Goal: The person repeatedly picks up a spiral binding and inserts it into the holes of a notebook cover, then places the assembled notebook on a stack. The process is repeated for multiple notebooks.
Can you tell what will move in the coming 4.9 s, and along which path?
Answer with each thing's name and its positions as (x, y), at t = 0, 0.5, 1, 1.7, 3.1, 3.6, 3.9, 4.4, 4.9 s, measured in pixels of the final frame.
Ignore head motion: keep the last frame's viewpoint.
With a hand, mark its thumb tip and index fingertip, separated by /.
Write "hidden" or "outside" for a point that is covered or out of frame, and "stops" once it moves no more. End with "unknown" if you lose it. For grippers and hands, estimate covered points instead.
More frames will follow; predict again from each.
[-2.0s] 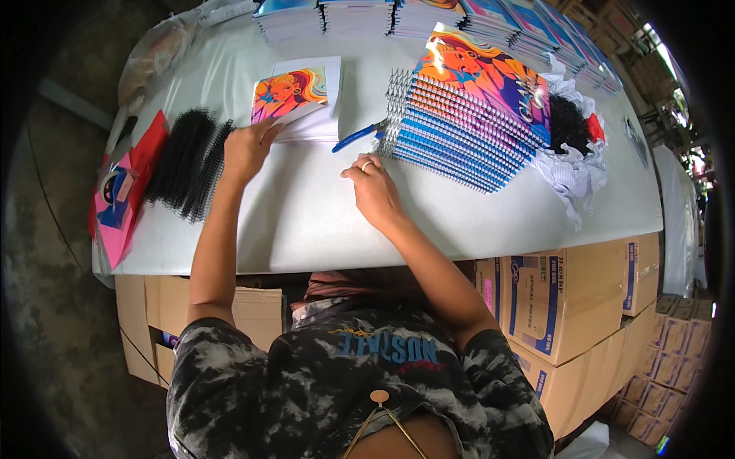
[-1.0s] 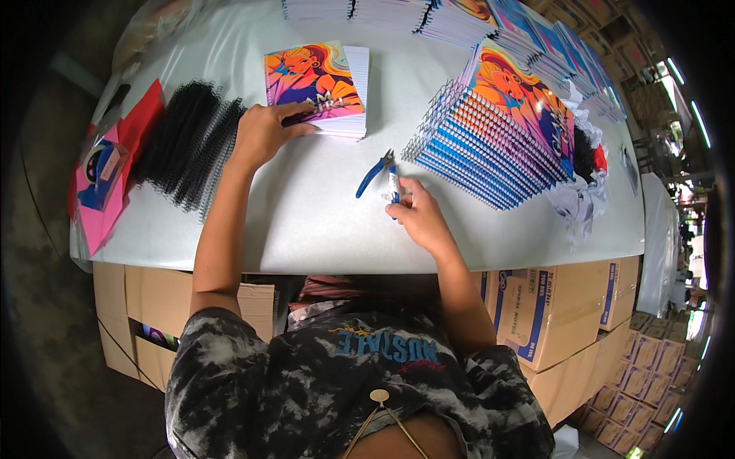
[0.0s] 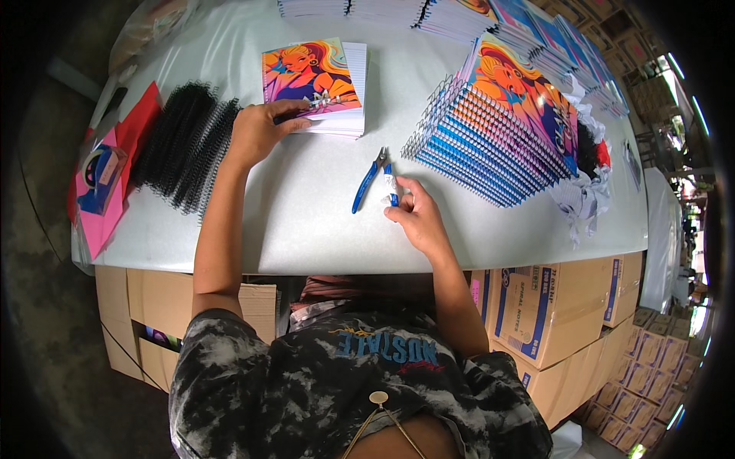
left hand: (308, 121)/(302, 106) (327, 130)/(325, 118) (273, 108)/(275, 97) (249, 98)/(252, 91) (263, 102)/(263, 94) stops
right hand: (388, 211)/(397, 183) (383, 190)/(401, 156) (310, 132)/(276, 90) (289, 134)/(277, 129) (291, 135)/(282, 125) (285, 131)/(277, 113) (285, 130)/(282, 116) stops

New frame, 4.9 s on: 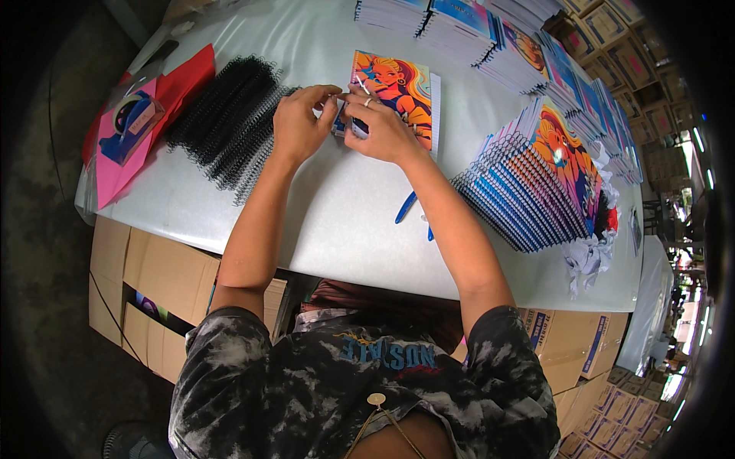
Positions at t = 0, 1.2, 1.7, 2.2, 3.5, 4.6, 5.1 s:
blue-handled cutting pliers: (418, 205) (418, 205) (427, 198) (414, 131) stops
colorful Glam Girl notebook: (389, 99) (386, 96) (301, 38) (365, 126) (447, 232) stops
black spiral binding coil: hidden hidden hidden hidden (295, 153) (364, 172) (344, 175)
left hand: (331, 99)/(334, 90) (359, 115)/(347, 117) (236, 63)/(252, 49) (317, 179)/(305, 169) (311, 140)/(296, 132) (402, 158)/(390, 174) (408, 163)/(383, 181)
right hand: (344, 131)/(346, 119) (398, 117)/(424, 82) (411, 228)/(425, 195) (359, 253)/(392, 172) (471, 252)/(474, 235) (479, 244)/(484, 226) (474, 251)/(478, 235)

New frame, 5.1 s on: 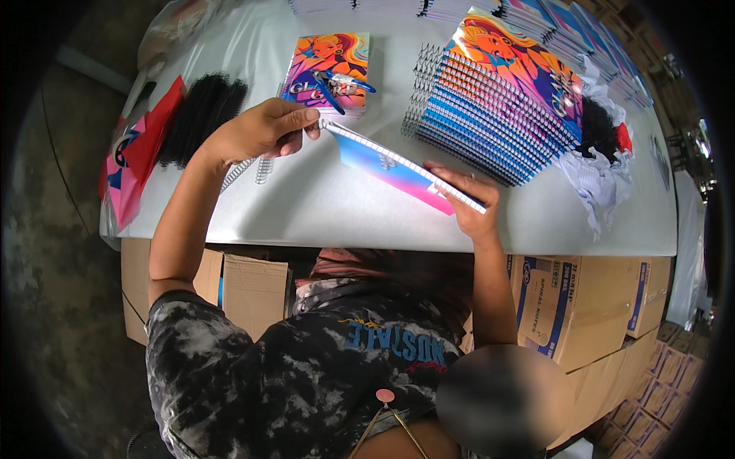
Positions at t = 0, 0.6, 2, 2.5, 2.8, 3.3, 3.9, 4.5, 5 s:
colorful Glam Girl notebook: (401, 170) (400, 166) (396, 174) (390, 179) (371, 190) (386, 183) (388, 182) (387, 179) (382, 187)
black spiral binding coil: (264, 143) (275, 130) (284, 130) (279, 124) (267, 128) (265, 137) (268, 132) (287, 115) (305, 126)
left hand: (318, 114)/(309, 140) (319, 131)/(328, 111) (316, 128)/(321, 107) (319, 143)/(323, 107) (345, 209)/(304, 133) (305, 145)/(306, 114) (304, 124)/(287, 145) (320, 135)/(321, 104) (344, 217)/(317, 139)
right hand: (437, 190)/(432, 169) (438, 184)/(436, 163) (431, 189)/(425, 169) (427, 196)/(422, 176) (414, 213)/(405, 190) (424, 198)/(421, 179) (425, 198)/(423, 179) (428, 200)/(422, 178) (411, 208)/(408, 189)

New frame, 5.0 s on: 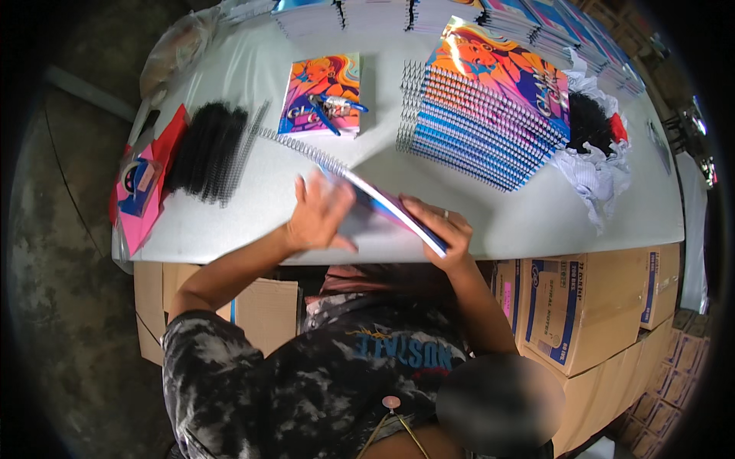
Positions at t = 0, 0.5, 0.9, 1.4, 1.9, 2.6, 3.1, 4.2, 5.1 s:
colorful Glam Girl notebook: (379, 203) (370, 214) (388, 200) (383, 199) (373, 197) (353, 234) (397, 218) (506, 65) (506, 65)
black spiral binding coil: (303, 149) (311, 165) (350, 157) (345, 160) (350, 166) (405, 194) (442, 202) (493, 87) (493, 87)
left hand: (346, 234)/(315, 161) (372, 233)/(336, 161) (390, 256)/(383, 189) (397, 243)/(388, 169) (407, 253)/(401, 184) (333, 169)/(339, 161) (373, 175)/(376, 152) (309, 93)/(309, 72) (293, 124)/(297, 113)
right hand: (408, 222)/(404, 203) (403, 228)/(399, 207) (411, 218)/(408, 194) (404, 222)/(405, 194) (395, 221)/(395, 192) (352, 180)/(354, 175) (391, 182)/(411, 164) (576, 186)/(588, 179) (435, 201)/(431, 192)

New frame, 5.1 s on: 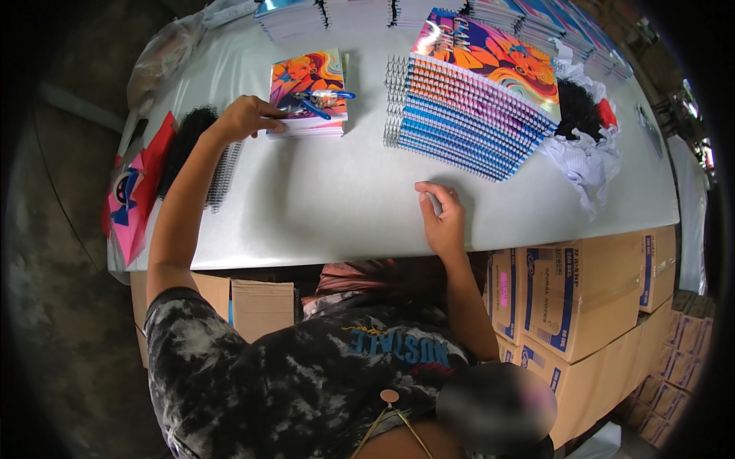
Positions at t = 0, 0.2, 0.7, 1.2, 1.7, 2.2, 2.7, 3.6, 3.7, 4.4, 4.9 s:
colorful Glam Girl notebook: (308, 86) (308, 86) (309, 85) (310, 84) (308, 88) (307, 85) (308, 85) (289, 86) (282, 68) (364, 180) (362, 177)
left hand: (280, 126)/(283, 115) (276, 127)/(282, 114) (279, 120)/(279, 113) (282, 118)/(278, 114) (283, 118)/(281, 112) (284, 117)/(283, 112) (283, 116)/(284, 111) (253, 117)/(242, 108) (227, 121)/(201, 113) (324, 198)/(317, 176) (245, 136)/(236, 133)
right hand: (425, 195)/(421, 186) (425, 195)/(421, 187) (424, 196)/(421, 186) (340, 132)/(355, 114) (346, 105)/(351, 106) (343, 103)/(348, 95) (338, 106)/(347, 96) (307, 99)/(294, 90) (301, 75)/(298, 69) (396, 182)/(407, 168) (399, 182)/(391, 161)

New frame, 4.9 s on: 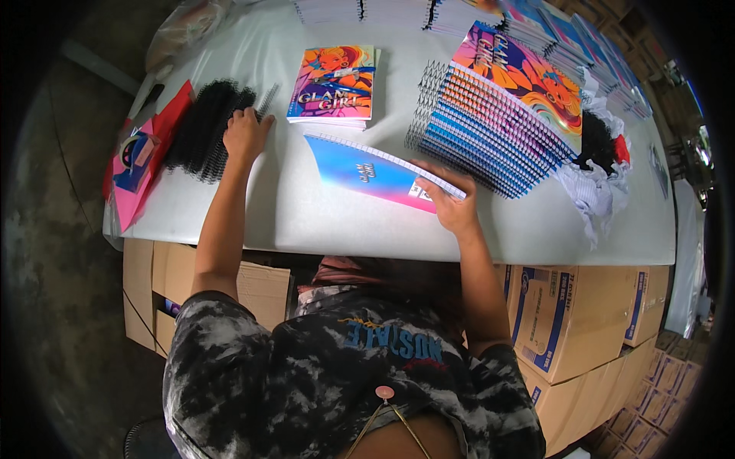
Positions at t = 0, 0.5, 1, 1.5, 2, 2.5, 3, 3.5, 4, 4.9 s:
colorful Glam Girl notebook: (381, 174) (406, 162) (403, 163) (394, 172) (390, 180) (371, 205) (381, 210) (396, 214) (383, 204) (380, 195)
black spiral binding coil: (255, 129) (268, 122) (286, 136) (282, 133) (284, 135) (282, 146) (307, 153) (342, 142) (347, 151) (370, 167)
left hand: (266, 115)/(257, 111) (288, 105)/(291, 103) (314, 112)/(312, 133) (324, 132)/(328, 115) (320, 147)/(324, 109) (330, 186)/(268, 117) (331, 186)/(272, 114) (372, 240)/(368, 172) (364, 226)/(344, 144) (411, 258)/(415, 178)
right hand: (418, 185)/(414, 164) (442, 172)/(442, 152) (439, 176)/(440, 156) (429, 184)/(427, 166) (423, 197)/(420, 176) (407, 222)/(401, 202) (411, 229)/(410, 208) (421, 225)/(417, 205) (404, 223)/(405, 197) (393, 221)/(398, 185)

